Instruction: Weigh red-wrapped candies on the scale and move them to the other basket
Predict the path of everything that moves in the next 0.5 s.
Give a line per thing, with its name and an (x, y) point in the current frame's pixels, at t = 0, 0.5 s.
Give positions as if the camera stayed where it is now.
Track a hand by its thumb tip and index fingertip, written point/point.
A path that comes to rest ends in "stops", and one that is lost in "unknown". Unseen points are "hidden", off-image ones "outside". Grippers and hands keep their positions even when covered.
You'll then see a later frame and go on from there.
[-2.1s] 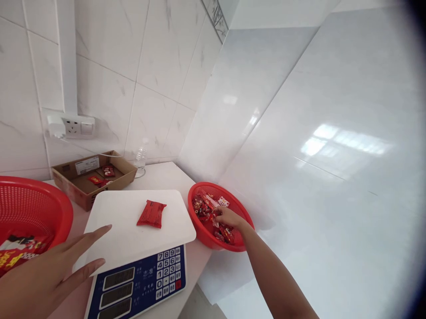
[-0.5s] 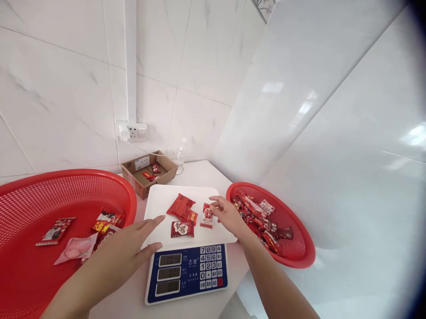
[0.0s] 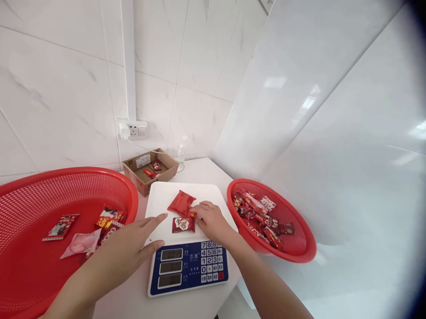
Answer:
right hand: (200, 219)/(187, 211) (208, 209)/(200, 204)

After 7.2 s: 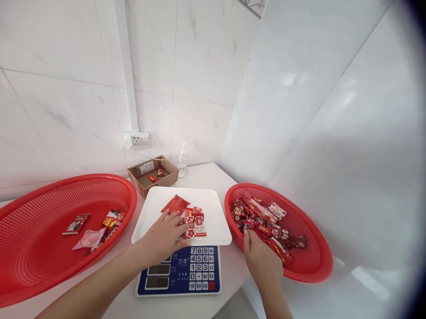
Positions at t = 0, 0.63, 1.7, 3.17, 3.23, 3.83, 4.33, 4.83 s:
large plain red packet: (176, 205) (176, 205) (176, 205) (176, 205) (176, 205) (176, 205) (176, 205) (183, 211)
large red plastic basket: (59, 230) (59, 230) (59, 230) hidden hidden outside stops
large red plastic basket: hidden hidden outside outside outside (26, 222) (64, 224) (64, 226)
left hand: (191, 242)/(192, 227) (195, 239)/(193, 223) (181, 222)/(182, 203) unknown

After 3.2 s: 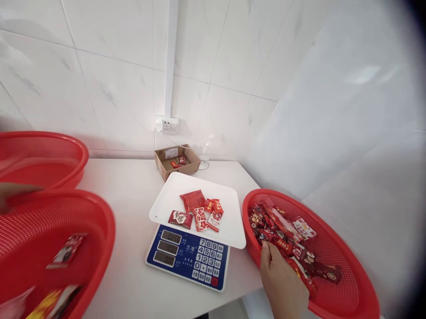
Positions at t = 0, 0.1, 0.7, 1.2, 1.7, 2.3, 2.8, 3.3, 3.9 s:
large plain red packet: (192, 200) (192, 200) (192, 200) (192, 200) (198, 200) (158, 194) (116, 189) (116, 189) hidden
red and white patterned candy: (200, 219) (200, 219) (200, 219) (200, 219) (200, 219) (200, 219) (200, 219) (200, 219) (151, 181)
large red plastic basket: (37, 162) (37, 162) (75, 175) (101, 184) stops

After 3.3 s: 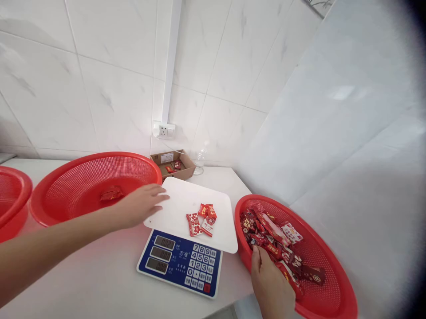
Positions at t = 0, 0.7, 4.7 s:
red and white patterned candy: (194, 224) (146, 185) (94, 193)
left hand: (160, 205)/(169, 199) (141, 192)/(154, 190) (161, 219)/(169, 196)
right hand: (256, 250)/(254, 250) (255, 251)/(254, 250) (233, 208)/(232, 201)

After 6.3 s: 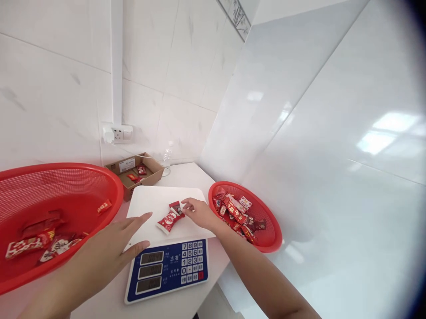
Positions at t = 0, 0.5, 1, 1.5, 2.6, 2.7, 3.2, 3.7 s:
red candy with white logo and edges: (168, 222) (168, 222) (168, 222) (168, 222) (168, 222) (168, 222) (153, 217) (154, 218)
small dark red candy: (176, 208) (177, 209) (177, 209) (177, 209) (177, 209) (177, 209) (172, 207) (166, 206)
dark red candy with gold pattern: hidden hidden hidden (213, 202) (191, 200) (190, 201) (173, 197) (184, 210)
narrow red candy with white label: hidden hidden hidden (212, 212) (191, 228) (192, 230) hidden hidden
right hand: (185, 208)/(182, 202) (222, 224)/(214, 214) (232, 222)/(229, 213) (209, 211)/(205, 200) (185, 227)/(186, 204) (179, 225)/(181, 203) (159, 220)/(160, 205) (159, 233)/(164, 208)

